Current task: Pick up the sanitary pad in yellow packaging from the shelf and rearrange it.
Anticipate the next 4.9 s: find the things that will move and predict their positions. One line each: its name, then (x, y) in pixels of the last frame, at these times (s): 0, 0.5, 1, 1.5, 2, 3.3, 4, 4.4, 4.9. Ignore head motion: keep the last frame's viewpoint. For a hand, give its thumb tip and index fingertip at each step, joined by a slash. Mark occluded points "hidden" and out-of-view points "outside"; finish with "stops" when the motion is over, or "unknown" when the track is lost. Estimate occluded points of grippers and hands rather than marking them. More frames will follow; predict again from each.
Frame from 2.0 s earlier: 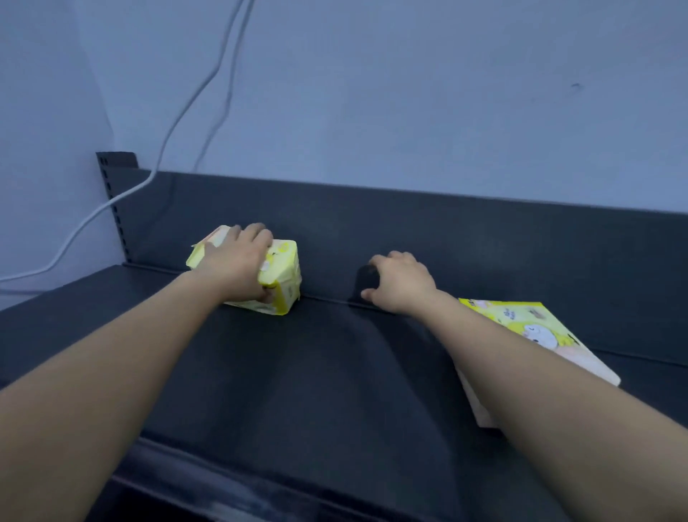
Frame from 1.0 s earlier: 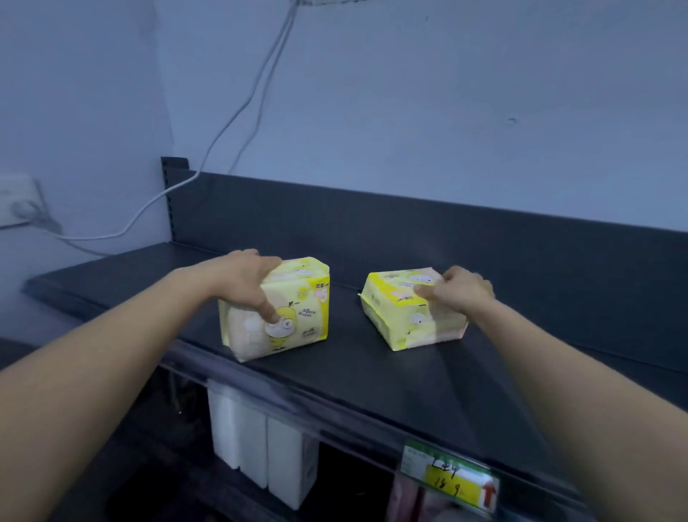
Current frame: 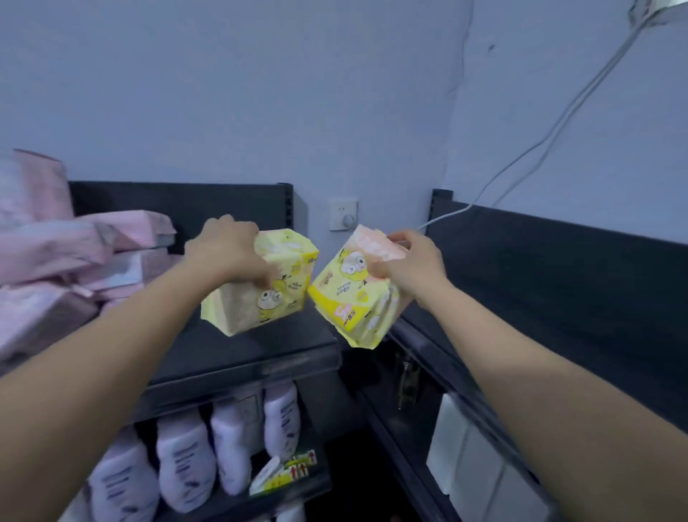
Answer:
yellow sanitary pad pack: (261, 283) (173, 262) (220, 255) (227, 274) (227, 274) (211, 233) (215, 218) (302, 216) (447, 236)
yellow sanitary pad pack: (359, 287) (271, 281) (268, 280) (285, 262) (292, 263) (227, 284) (231, 272) (310, 262) (441, 275)
left hand: (278, 285)/(259, 245) (207, 269)/(197, 237) (228, 271)/(186, 233) (192, 294)/(183, 274) (184, 289)/(173, 262) (218, 314)/(197, 260) (228, 293)/(211, 240) (303, 273)/(300, 226) (427, 283)/(424, 246)
right hand: (367, 269)/(381, 240) (280, 258)/(281, 227) (270, 282)/(298, 255) (286, 281)/(285, 232) (305, 285)/(287, 236) (246, 306)/(249, 255) (250, 287)/(256, 242) (327, 271)/(340, 233) (446, 279)/(462, 249)

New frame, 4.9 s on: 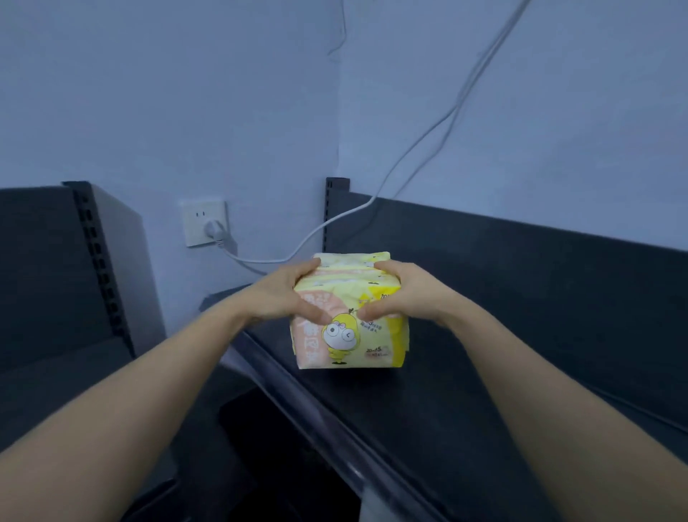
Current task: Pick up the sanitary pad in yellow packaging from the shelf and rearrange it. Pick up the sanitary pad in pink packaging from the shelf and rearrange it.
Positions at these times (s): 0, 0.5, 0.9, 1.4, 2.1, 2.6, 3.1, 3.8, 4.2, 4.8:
yellow sanitary pad pack: (350, 265) (381, 259) (385, 256) (378, 253) (392, 274) stops
yellow sanitary pad pack: (349, 321) (352, 305) (352, 296) (350, 293) (346, 281) stops
left hand: (330, 328)/(321, 264) (330, 297)/(342, 261) (329, 282)/(350, 253) (327, 275)/(335, 246) outside unknown
right hand: (357, 317)/(372, 263) (365, 303)/(390, 258) (354, 290)/(385, 253) (344, 290)/(381, 248) (96, 407)/(104, 342) outside unknown

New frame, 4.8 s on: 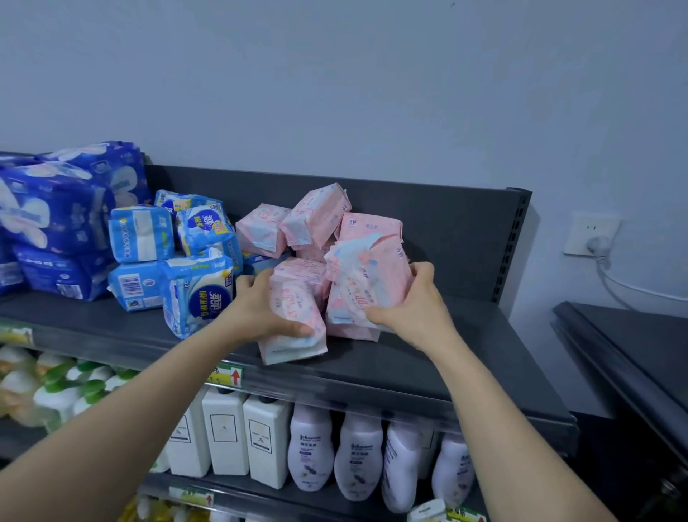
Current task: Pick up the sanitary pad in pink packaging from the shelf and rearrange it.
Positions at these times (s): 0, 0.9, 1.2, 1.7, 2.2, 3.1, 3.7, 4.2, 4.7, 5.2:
pink sanitary pad pack: (368, 280) (480, 340) (595, 457) hidden hidden hidden hidden hidden hidden hidden
pink sanitary pad pack: (292, 321) (370, 364) (433, 410) outside hidden hidden hidden hidden hidden hidden
left hand: (313, 330)/(269, 268) (380, 372)/(366, 323) (448, 448)/(400, 382) outside unknown
right hand: (368, 310)/(403, 271) (492, 351)/(527, 338) (610, 479)/(666, 465) unknown

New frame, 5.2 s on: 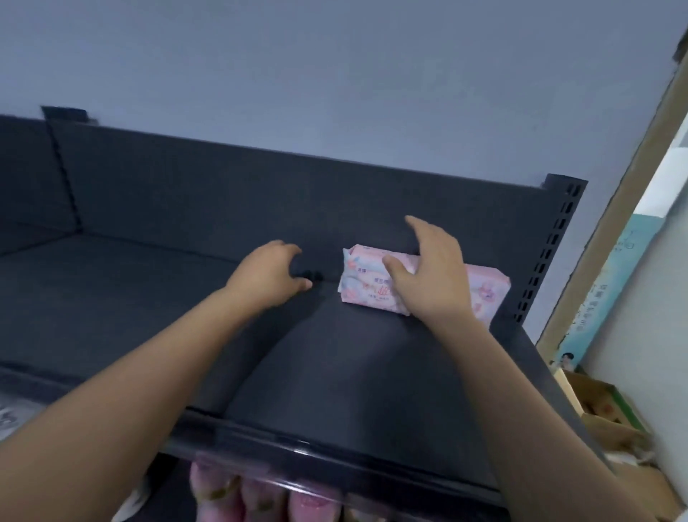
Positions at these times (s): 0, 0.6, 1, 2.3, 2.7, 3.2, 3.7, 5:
left hand: (311, 282)/(298, 247) outside unknown
right hand: (390, 255)/(407, 214) outside outside unknown

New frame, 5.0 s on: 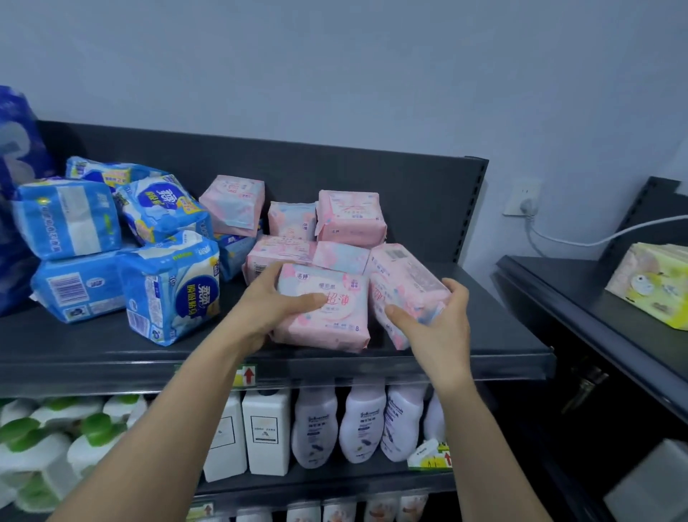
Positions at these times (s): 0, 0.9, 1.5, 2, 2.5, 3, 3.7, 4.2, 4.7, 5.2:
pink sanitary pad pack: (321, 308) outside hidden hidden hidden hidden hidden hidden hidden hidden
pink sanitary pad pack: (405, 291) outside hidden hidden hidden hidden hidden hidden hidden hidden
left hand: (332, 304)/(302, 270) outside unknown
right hand: (388, 307)/(439, 278) outside unknown

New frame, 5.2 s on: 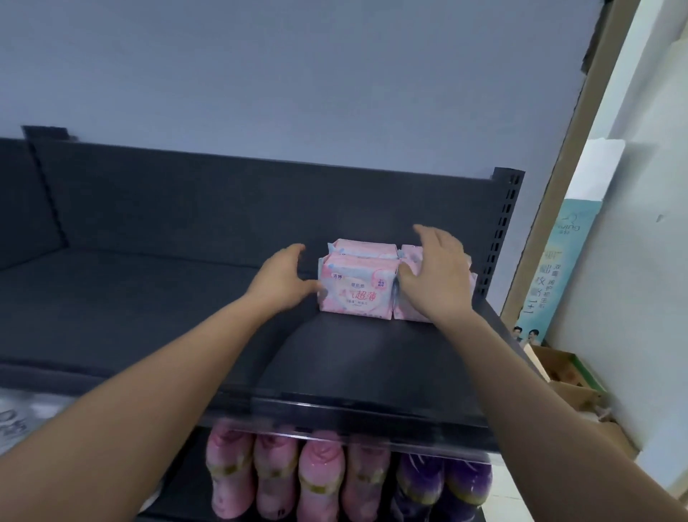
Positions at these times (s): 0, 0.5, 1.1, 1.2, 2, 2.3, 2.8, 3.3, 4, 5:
left hand: (323, 284)/(301, 243) (69, 322)/(42, 288) unknown
right hand: (406, 263)/(418, 224) (158, 309)/(162, 271) outside outside unknown

